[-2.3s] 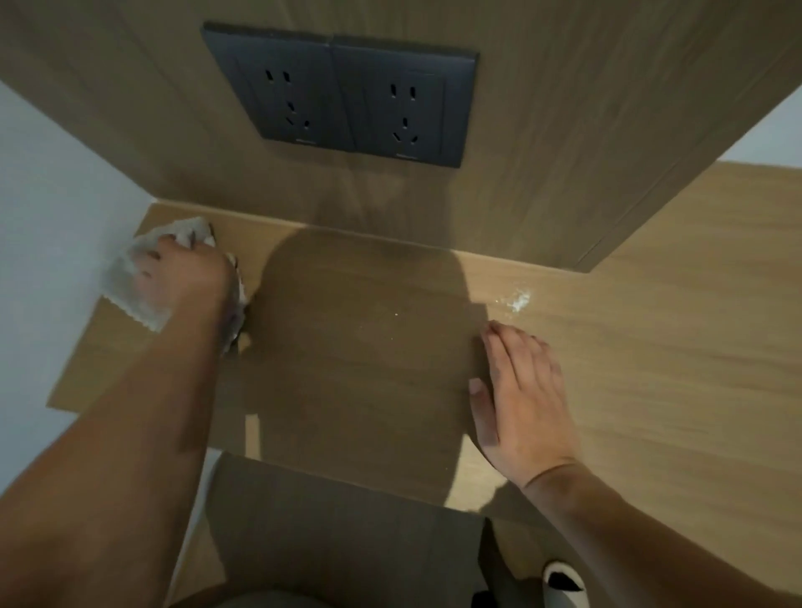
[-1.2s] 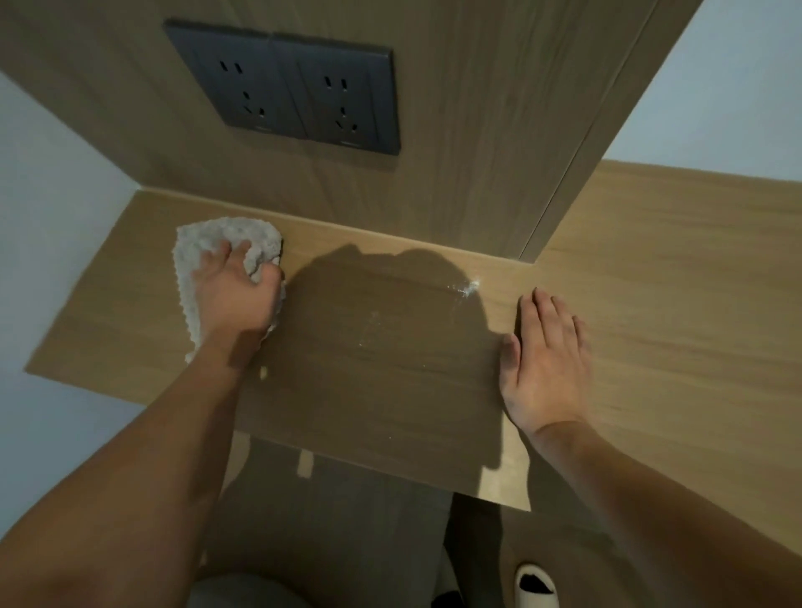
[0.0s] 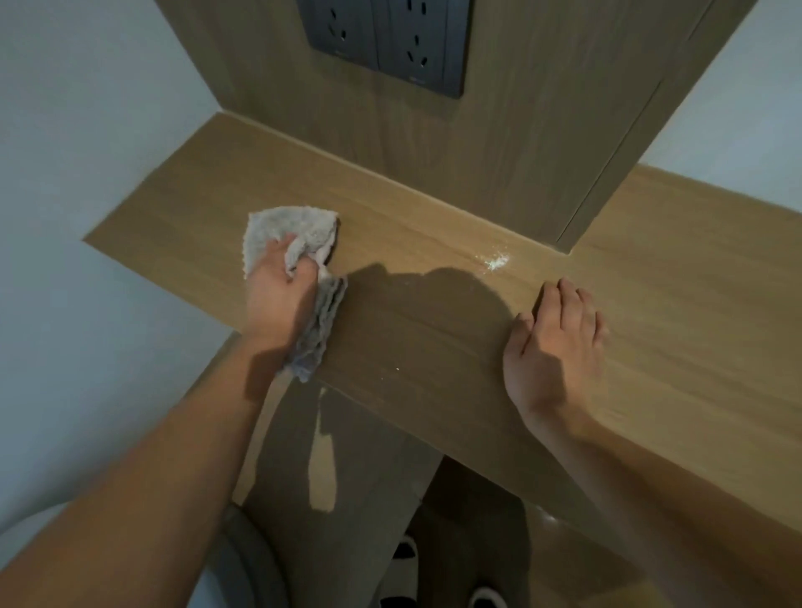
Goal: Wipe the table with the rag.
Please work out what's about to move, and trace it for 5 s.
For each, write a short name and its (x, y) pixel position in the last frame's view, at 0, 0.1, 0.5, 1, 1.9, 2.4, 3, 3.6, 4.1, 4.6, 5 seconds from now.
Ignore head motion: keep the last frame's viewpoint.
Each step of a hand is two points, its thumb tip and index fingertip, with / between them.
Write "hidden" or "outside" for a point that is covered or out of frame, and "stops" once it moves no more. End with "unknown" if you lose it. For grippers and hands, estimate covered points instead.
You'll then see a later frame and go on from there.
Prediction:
light grey cleaning rag: (294, 273) (293, 268) (341, 301) (388, 267) (339, 275) (483, 263) (353, 249) (519, 354) (513, 384) (398, 276) (641, 342)
left hand: (308, 255)/(295, 238) (306, 248)/(289, 230) (339, 268)/(334, 256) (406, 253)/(415, 233) (344, 254)/(334, 225) (480, 264)/(496, 243) (395, 256)/(377, 221) (550, 364)/(555, 329) (559, 417)/(539, 376) (434, 267)/(435, 262) (672, 374)/(687, 342)
right hand: (529, 315)/(555, 286) (528, 313)/(554, 284) (537, 311)/(552, 280) (571, 312)/(580, 284) (568, 316)/(578, 290) (577, 304)/(587, 277) (657, 330)/(675, 295) (685, 354)/(696, 318) (693, 349)/(693, 320) (792, 374)/outside (794, 373)/(799, 342)

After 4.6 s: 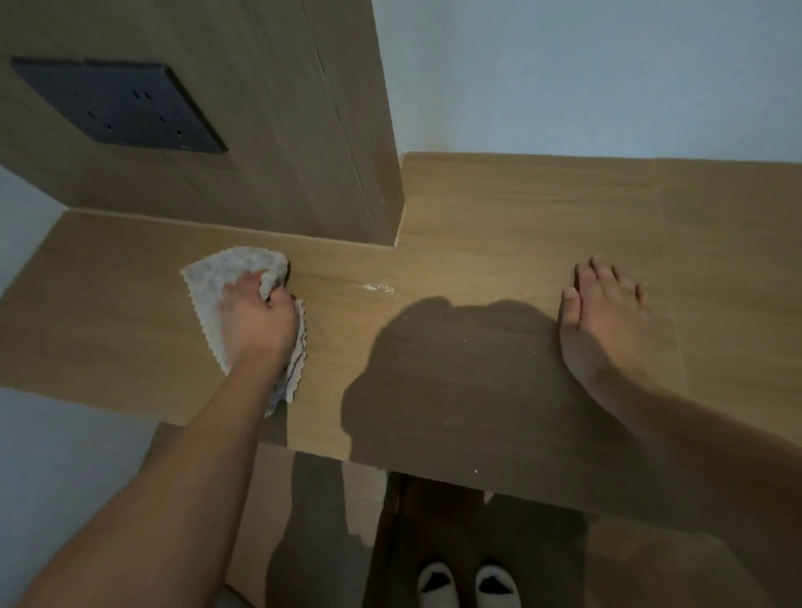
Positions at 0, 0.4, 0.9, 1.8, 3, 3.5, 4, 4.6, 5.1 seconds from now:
light grey cleaning rag: (246, 311) (457, 301) (289, 311) (579, 322) (590, 221) (622, 203) (593, 233) (488, 364) (558, 370)
left hand: (273, 293)/(282, 288) (481, 321)/(494, 290) (311, 312)/(305, 281) (620, 346)/(612, 316) (608, 237)/(619, 202) (646, 213)/(649, 201) (610, 256)/(617, 236) (517, 378)/(502, 344) (564, 341)/(561, 309)
right hand: (576, 289)/(589, 263) (576, 288)/(586, 261) (577, 287)/(589, 259) (690, 270)/(691, 241) (710, 269)/(707, 240) (729, 282)/(723, 250) (729, 283)/(723, 249) (731, 278)/(725, 246) outside

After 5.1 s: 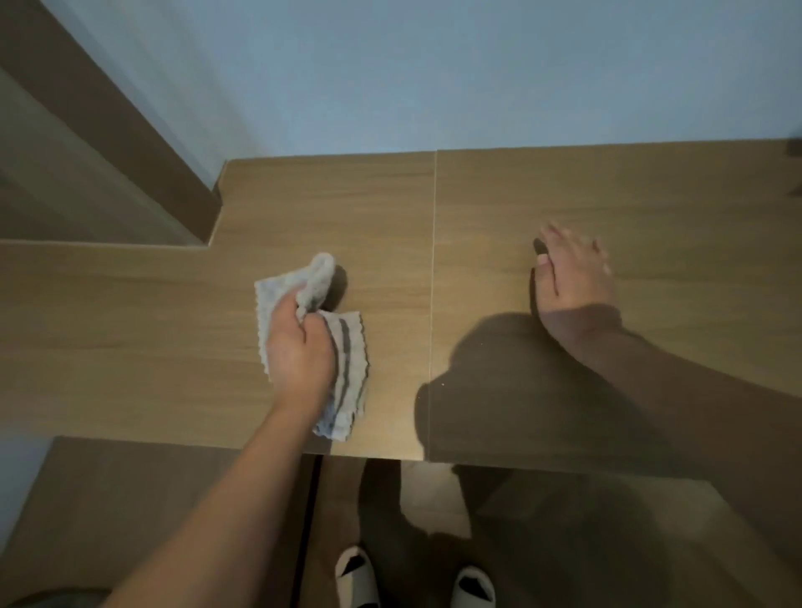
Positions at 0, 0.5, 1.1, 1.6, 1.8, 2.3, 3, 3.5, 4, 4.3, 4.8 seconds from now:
light grey cleaning rag: (316, 338) (459, 369) (538, 420) (484, 360) (442, 329) (530, 190) (537, 331) (572, 387) (663, 398) (500, 307) (651, 170)
left hand: (312, 313)/(320, 287) (478, 401)/(496, 381) (568, 460)/(572, 434) (521, 391)/(527, 365) (450, 308)/(452, 285) (567, 192)/(565, 176) (535, 347)/(563, 346) (618, 426)/(610, 387) (719, 442)/(692, 401) (504, 285)/(505, 272) (679, 171)/(677, 163)
right hand: (545, 259)/(545, 233) (560, 275)/(556, 250) (562, 273)/(557, 254) (572, 271)/(573, 251) (577, 268)/(572, 248) (643, 259)/(643, 236) (647, 253)/(645, 226) (644, 255)/(645, 223) outside/(798, 272) stops

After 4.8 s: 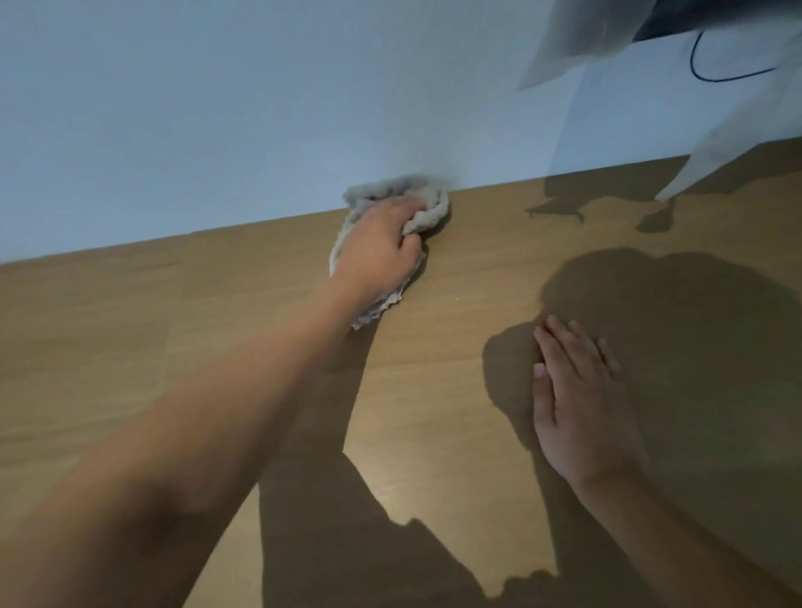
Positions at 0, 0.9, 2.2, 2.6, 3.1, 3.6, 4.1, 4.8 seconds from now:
light grey cleaning rag: (391, 236) (497, 570) (459, 270) (555, 225) (610, 423) (738, 498) (614, 242) (752, 347)
left hand: (410, 238)/(424, 221) outside/(529, 606) (460, 242)/(465, 230) (565, 209)/(575, 205) (601, 434)/(607, 405) (781, 523)/(757, 459) (647, 229)/(642, 208) (774, 386)/(772, 366)
right hand: (546, 367)/(545, 332) (539, 364)/(541, 324) (745, 358)/(727, 328) (746, 357)/(727, 326) (748, 356)/(726, 325) outside/(783, 312) outside outside

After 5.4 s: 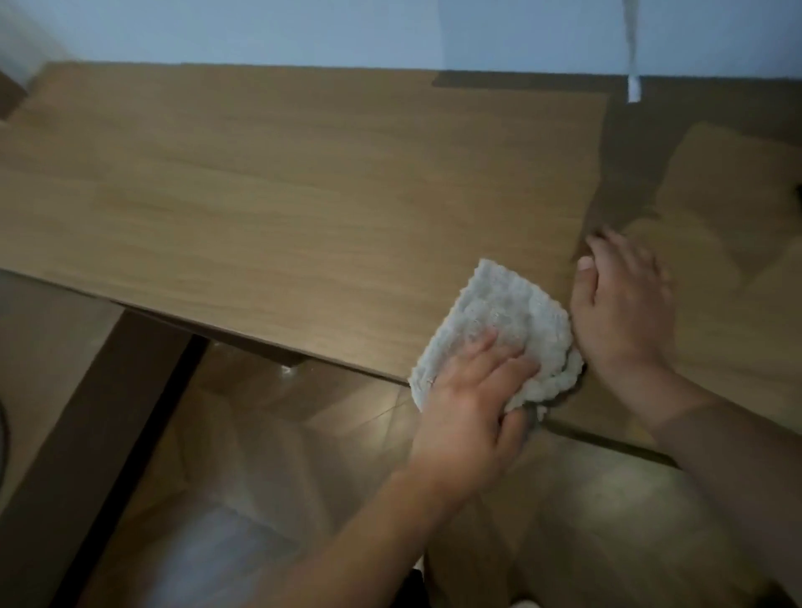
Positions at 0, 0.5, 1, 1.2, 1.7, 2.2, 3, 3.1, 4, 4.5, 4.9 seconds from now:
light grey cleaning rag: (499, 341) (549, 294) (617, 135) (597, 95) (539, 137) (456, 303) (772, 159) (747, 254) (581, 231) (608, 330) (732, 357)
left hand: (515, 395)/(525, 360) (557, 313)/(563, 273) (636, 140)/(614, 149) (592, 90)/(607, 82) (533, 138)/(543, 124) (453, 334)/(464, 310) (761, 192)/(740, 193) (718, 311)/(738, 301) (585, 216)/(546, 214) (606, 326)/(567, 297) (694, 334)/(650, 301)
right hand: (590, 262)/(595, 240) (668, 252)/(655, 230) (688, 276)/(688, 244) (691, 278)/(687, 248) (693, 275)/(691, 247) (771, 289)/(757, 255) outside/(801, 302) outside outside outside outside

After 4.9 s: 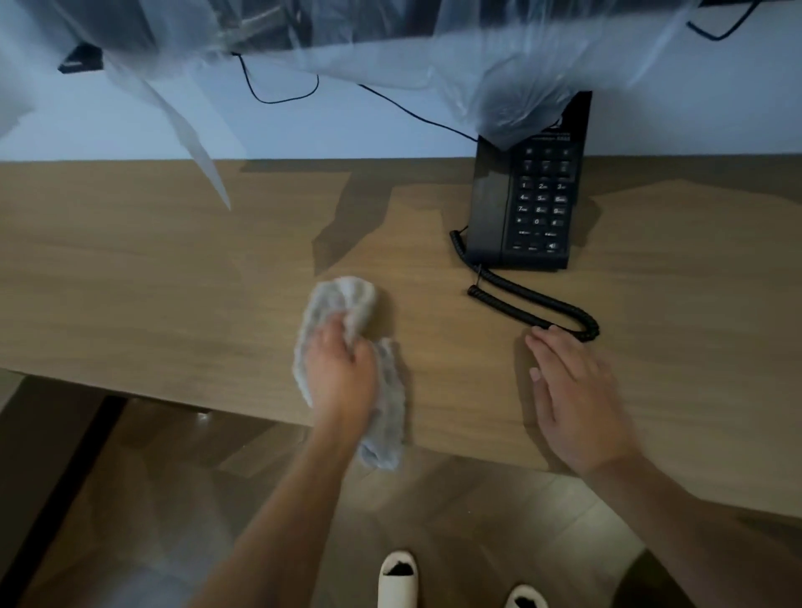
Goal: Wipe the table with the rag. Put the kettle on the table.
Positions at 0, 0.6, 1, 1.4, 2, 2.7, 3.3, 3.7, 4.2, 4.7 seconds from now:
light grey cleaning rag: (351, 357) (384, 326) (418, 316) (389, 333) (418, 381) hidden hidden hidden hidden hidden
left hand: (353, 344)/(346, 323) (367, 295)/(365, 289) (421, 297)/(390, 259) (445, 334)/(427, 284) outside unknown
right hand: (540, 374)/(532, 341) (538, 369)/(535, 338) (541, 368)/(542, 335) (601, 381)/(617, 301) unknown

